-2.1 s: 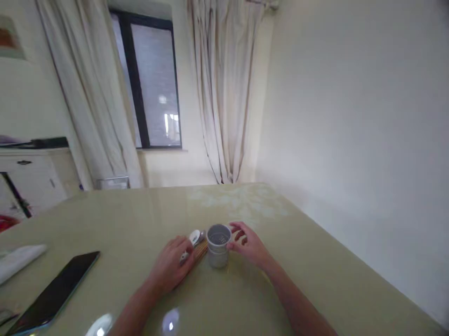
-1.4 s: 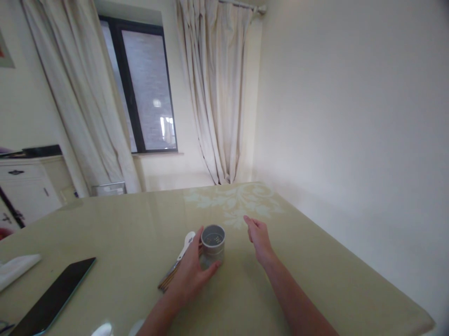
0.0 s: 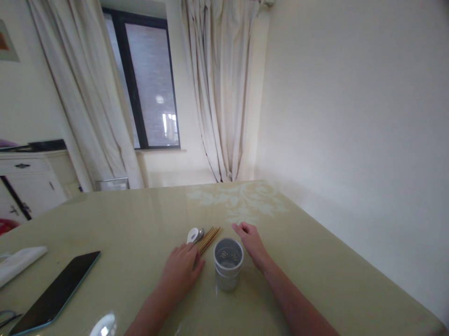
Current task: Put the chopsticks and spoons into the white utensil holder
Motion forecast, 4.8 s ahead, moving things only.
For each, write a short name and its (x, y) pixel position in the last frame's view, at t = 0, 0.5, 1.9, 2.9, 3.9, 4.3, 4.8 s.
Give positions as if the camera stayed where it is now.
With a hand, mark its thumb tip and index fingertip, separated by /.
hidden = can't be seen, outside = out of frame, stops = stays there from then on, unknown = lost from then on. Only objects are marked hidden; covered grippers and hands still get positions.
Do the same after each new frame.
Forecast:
wooden chopstick: hidden hidden (250, 224) (226, 233) hidden hidden hidden
wooden chopstick: hidden hidden hidden hidden (219, 233) (252, 216) (237, 227)
left hand: (200, 259)/(198, 262) (198, 260)/(198, 264) (197, 250)/(200, 253) (204, 244)/(208, 245) (207, 244)/(208, 249) (196, 245)/(197, 247) (193, 252)/(193, 255)
right hand: (233, 224)/(242, 235) (232, 226)/(240, 237) (256, 208)/(252, 211) (238, 216)/(236, 220) (222, 231)/(219, 240) (260, 205)/(258, 210) (237, 218)/(237, 224)

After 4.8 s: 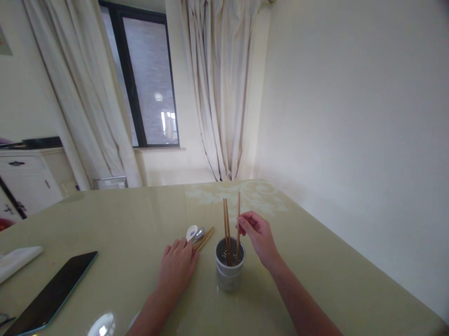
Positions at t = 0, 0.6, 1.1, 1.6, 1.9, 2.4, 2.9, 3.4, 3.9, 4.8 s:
wooden chopstick: hidden (220, 234) (270, 211) hidden hidden hidden hidden hidden hidden hidden
wooden chopstick: hidden hidden hidden (207, 231) (221, 235) (265, 216) (238, 231) (250, 229) hidden hidden
wooden chopstick: hidden hidden hidden hidden hidden (205, 237) (213, 231) (214, 236) (214, 235) (253, 221)
left hand: (194, 251)/(193, 254) (210, 248)/(211, 252) (192, 247)/(192, 249) (197, 244)/(195, 248) (210, 246)/(211, 250) (190, 248)/(191, 248) (203, 246)/(207, 240) (206, 248)/(211, 242) (206, 247)/(211, 242) (186, 247)/(186, 251)
right hand: (238, 217)/(238, 223) (222, 231)/(219, 236) (282, 202)/(278, 204) (241, 214)/(236, 224) (224, 229)/(221, 233) (278, 203)/(273, 200) (234, 219)/(231, 229) (255, 209)/(246, 206) (237, 217)/(234, 218) (261, 207)/(258, 206)

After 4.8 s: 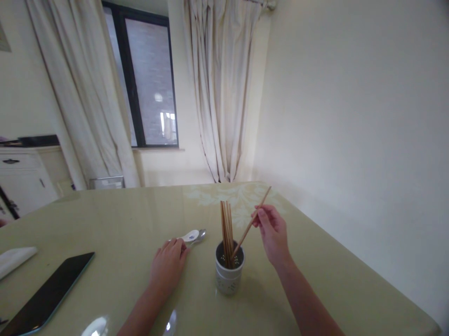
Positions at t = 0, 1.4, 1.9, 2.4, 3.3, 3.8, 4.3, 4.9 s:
white ceramic spoon: (190, 236) (190, 236) (189, 234) (225, 241) (224, 257) stops
large metal spoon: (199, 237) (245, 232) (222, 237) stops
slim metal spoon: (203, 232) (203, 232) (203, 232) (203, 232) (193, 235) (242, 233) (237, 232) (280, 203)
left hand: (184, 249)/(184, 253) (179, 239)/(182, 234) (177, 237)/(180, 239) (200, 259)/(213, 249) (186, 242)/(187, 249) (210, 262)/(213, 247) (222, 267)/(213, 235) (228, 278)/(226, 253)
right hand: (260, 209)/(257, 208) (258, 213)/(250, 217) (235, 225)/(232, 228) (239, 234)/(230, 227) (235, 236)/(228, 236) (257, 220)/(248, 226) (239, 219)/(235, 225) (248, 228)/(238, 221)

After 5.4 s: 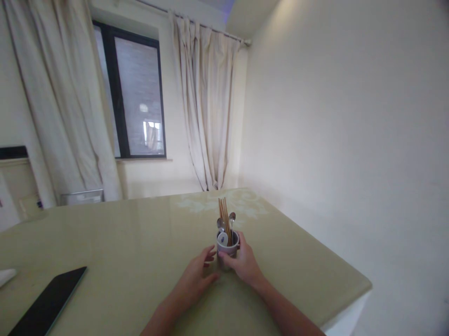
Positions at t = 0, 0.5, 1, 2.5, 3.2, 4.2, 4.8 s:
white utensil holder: (227, 252) (253, 221) (252, 220) (250, 221) (204, 256) stops
bunch of wooden chopsticks: (225, 219) (225, 219) (225, 219) (225, 219) (225, 219) (208, 225) (205, 222)
left hand: (216, 275)/(216, 247) (210, 260)/(210, 265) (212, 268)/(207, 276) (203, 252)/(194, 267) (186, 231)/(189, 233) (214, 211)/(209, 215) (205, 201)/(206, 214)
right hand: (221, 252)/(227, 233) (246, 218)/(256, 213) (198, 276)/(194, 252) (244, 220)/(253, 216) (201, 271)/(202, 242) stops

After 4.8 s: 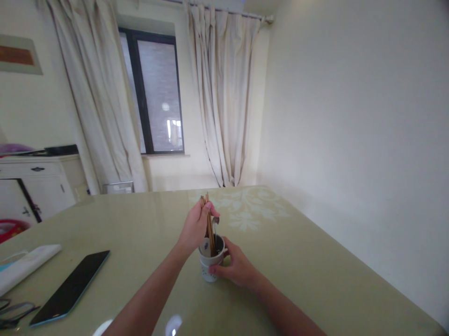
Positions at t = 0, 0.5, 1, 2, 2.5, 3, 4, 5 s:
white ceramic spoon: (205, 247) (205, 247) (205, 247) (205, 247) (205, 247) (205, 247) (213, 250) (162, 234)
large metal spoon: (204, 231) (204, 231) (204, 231) (187, 222) (170, 235) (172, 236) (175, 238) (175, 238)
slim metal spoon: (215, 222) (215, 222) (215, 222) (215, 222) (216, 226) (215, 219) (175, 231) (175, 231)
bunch of wooden chopsticks: (209, 225) (167, 222) (177, 238) (176, 257) stops
left hand: (212, 200)/(215, 214) (163, 183)/(158, 202) (186, 228)/(184, 237) (184, 220)/(190, 220) (167, 241)/(170, 245) (182, 233)/(182, 222) (160, 247)/(164, 245) (154, 236)/(157, 239)
right hand: (208, 272)/(210, 244) (209, 275)/(211, 248) (210, 273)/(212, 247) (209, 274)/(210, 247) (217, 224)/(218, 215) (224, 193)/(221, 198) (215, 239)/(212, 238) (224, 228)/(219, 220)

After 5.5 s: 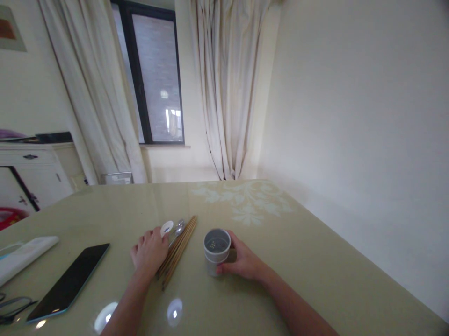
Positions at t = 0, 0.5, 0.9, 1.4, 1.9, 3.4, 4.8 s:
white utensil holder: (217, 253) (220, 247) (226, 244) (228, 244) (225, 248) (223, 254) (223, 254)
white ceramic spoon: (166, 229) (171, 224) (184, 224) stops
large metal spoon: (177, 231) (181, 226) (192, 227) stops
bunch of wooden chopsticks: (177, 249) (188, 232) (197, 230) stops
left hand: (164, 234)/(161, 232) (182, 240)/(183, 230) (189, 240)/(194, 230) (192, 240)/(191, 230) (192, 240)/(191, 244) (193, 240)/(194, 243) (187, 239)/(188, 240)
right hand: (216, 276)/(216, 235) (216, 266)/(219, 237) (224, 262)/(225, 232) (226, 261)/(226, 231) (223, 270)/(223, 235) (230, 227)/(225, 229) (277, 206)/(276, 207)

